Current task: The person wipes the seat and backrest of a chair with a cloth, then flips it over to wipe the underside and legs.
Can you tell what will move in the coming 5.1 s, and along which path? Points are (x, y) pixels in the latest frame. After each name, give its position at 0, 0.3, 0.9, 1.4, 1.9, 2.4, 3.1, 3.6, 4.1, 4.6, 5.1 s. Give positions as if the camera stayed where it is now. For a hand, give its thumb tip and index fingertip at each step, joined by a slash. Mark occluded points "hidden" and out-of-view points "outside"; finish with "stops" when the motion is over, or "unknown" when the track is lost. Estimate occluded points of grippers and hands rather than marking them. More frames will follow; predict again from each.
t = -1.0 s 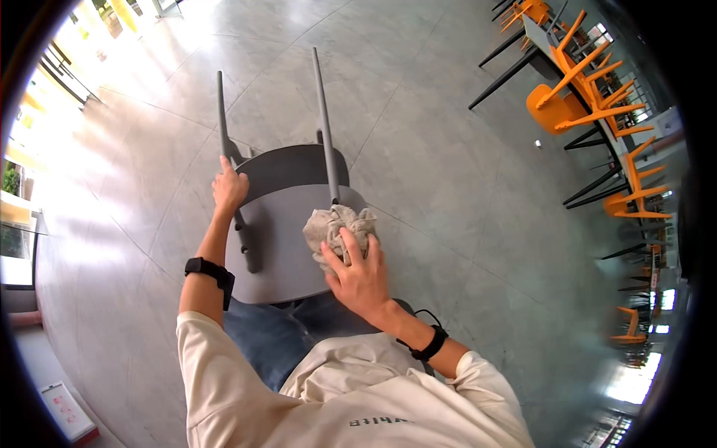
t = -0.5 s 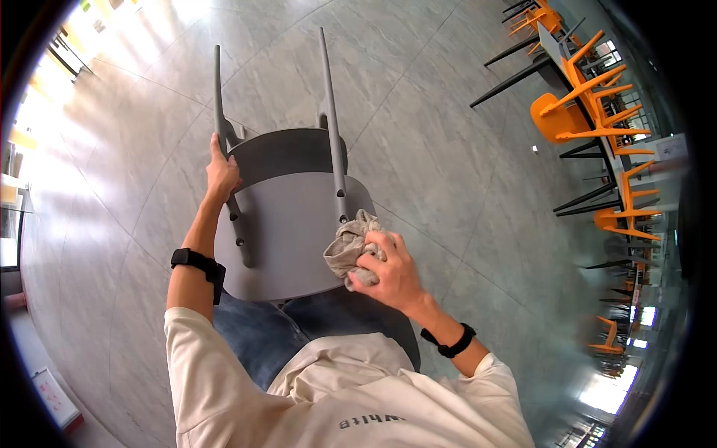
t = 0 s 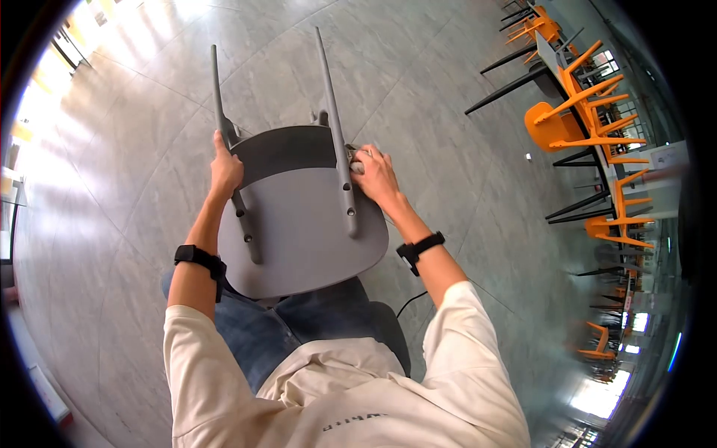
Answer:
gray plastic chair: (291, 195) (290, 196) (287, 197) (287, 196) (293, 191) (294, 189) (294, 189) (297, 189) (280, 192) (277, 188) (280, 186)
beige cleaning cloth: (357, 162) (361, 190) (353, 178) (328, 204) (324, 125) (357, 163) (348, 173) (377, 159) (363, 198) (350, 179) (356, 188)
left hand: (234, 157)/(215, 133) (233, 156)/(216, 131) (232, 159)/(215, 132) (233, 159)/(215, 132) (239, 166)/(215, 137) (237, 164)/(215, 134) (239, 162)/(215, 134) (238, 162)/(215, 132) (219, 162)/(206, 133) stops
right hand: (352, 171)/(353, 159) (360, 206)/(360, 194) (348, 186)/(349, 174) (334, 238)/(326, 219) (333, 137)/(321, 127) (338, 193)/(334, 180) (330, 199)/(326, 180) (375, 139)/(376, 139) (351, 177)/(349, 187) (344, 157)/(332, 165) (356, 157)/(352, 168)

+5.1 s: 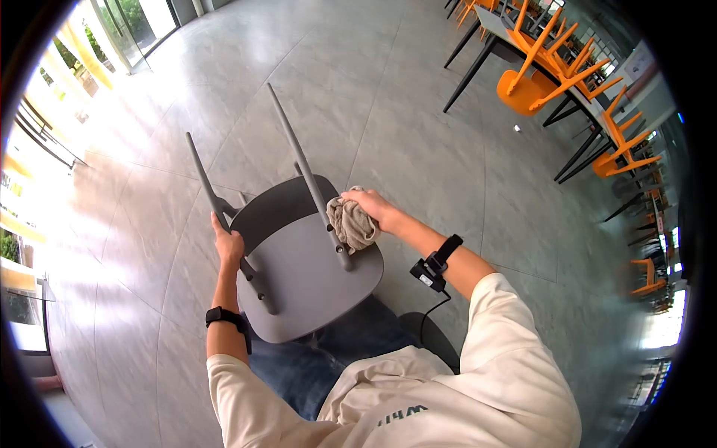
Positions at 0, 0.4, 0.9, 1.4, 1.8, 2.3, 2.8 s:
gray plastic chair: (289, 239) (291, 241) (290, 244) (282, 243) (273, 227) (266, 201) (270, 27)
beige cleaning cloth: (352, 222) (363, 245) (374, 219) (322, 208) (312, 199) (336, 203) (341, 57)
left hand: (231, 233)/(209, 211) (233, 231)/(212, 209) (233, 235)/(212, 222) (238, 236)/(214, 222) (238, 232)/(217, 220) (218, 189)/(214, 194) (210, 27)/(203, 31)
right hand: (342, 194)/(343, 205) (346, 228)/(349, 238) (365, 187)/(360, 209) (298, 198)/(311, 179) (295, 188)/(297, 195) (320, 174)/(339, 190) (329, 26)/(350, 48)

